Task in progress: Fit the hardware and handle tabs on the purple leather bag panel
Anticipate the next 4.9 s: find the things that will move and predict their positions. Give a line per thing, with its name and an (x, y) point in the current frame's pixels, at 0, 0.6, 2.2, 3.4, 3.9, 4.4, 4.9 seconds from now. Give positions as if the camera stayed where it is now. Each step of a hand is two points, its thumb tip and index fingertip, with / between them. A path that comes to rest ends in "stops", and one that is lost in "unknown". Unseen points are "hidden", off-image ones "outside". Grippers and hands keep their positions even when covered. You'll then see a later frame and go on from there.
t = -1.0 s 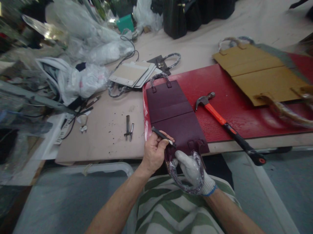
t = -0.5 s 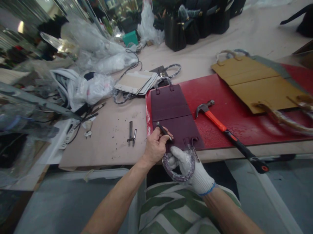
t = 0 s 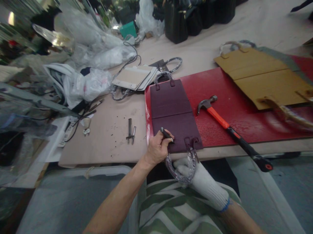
claw hammer with orange and black handle: (228, 128) (229, 128) (242, 149) (235, 128) stops
flat dark steel punch: (166, 134) (169, 137) (174, 136) (176, 147) (168, 136) (170, 135) (171, 132)
left hand: (169, 137)/(172, 136) (171, 140)/(174, 138) (174, 142)/(177, 138) (174, 145)/(177, 143) (172, 139)/(173, 137) (174, 139)/(175, 137) (175, 138)/(178, 137)
right hand: (178, 167)/(180, 172) (233, 134)/(242, 127) (235, 158)/(233, 157) (197, 147)/(192, 147) (187, 149)/(188, 158) stops

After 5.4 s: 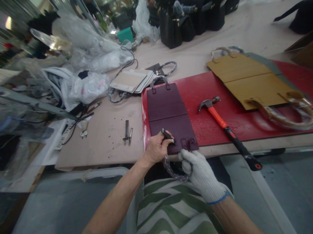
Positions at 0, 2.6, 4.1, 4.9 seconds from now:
claw hammer with orange and black handle: (225, 127) (225, 127) (225, 127) (232, 130)
flat dark steel punch: (167, 135) (159, 131) (170, 136) (172, 135)
left hand: (170, 139)/(173, 138) (165, 136)/(166, 134) (172, 140)/(175, 137) (174, 140)/(175, 137)
right hand: (181, 150)/(183, 157) (172, 149)/(175, 156) (184, 165)/(188, 173) (229, 132)/(226, 131)

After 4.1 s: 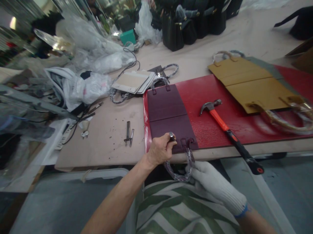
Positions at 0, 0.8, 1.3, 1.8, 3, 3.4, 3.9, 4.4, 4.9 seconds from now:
claw hammer with orange and black handle: (226, 129) (235, 134) (244, 141) (243, 144) (219, 128) stops
flat dark steel punch: (172, 138) (175, 136) (176, 136) (174, 135) (133, 124) (113, 129) (113, 135) stops
thin round silver punch: (132, 137) (132, 137) (132, 137) (132, 137) (132, 137) (132, 137) (132, 133) (134, 133) (163, 137)
left hand: (174, 142)/(176, 139) (175, 141)/(177, 139) (176, 141)/(177, 139) (176, 142)/(177, 138) (137, 124)/(137, 125) (115, 133)/(115, 134) (133, 134)/(132, 136) (136, 129)/(134, 129) (167, 136)/(165, 135)
right hand: (186, 167)/(189, 176) (231, 135)/(228, 134) (234, 142)/(236, 148) (227, 152)/(230, 156) (179, 145)/(176, 132) (178, 141)/(177, 131) (178, 143)/(176, 131) (178, 143)/(176, 132) (192, 141)/(189, 129)

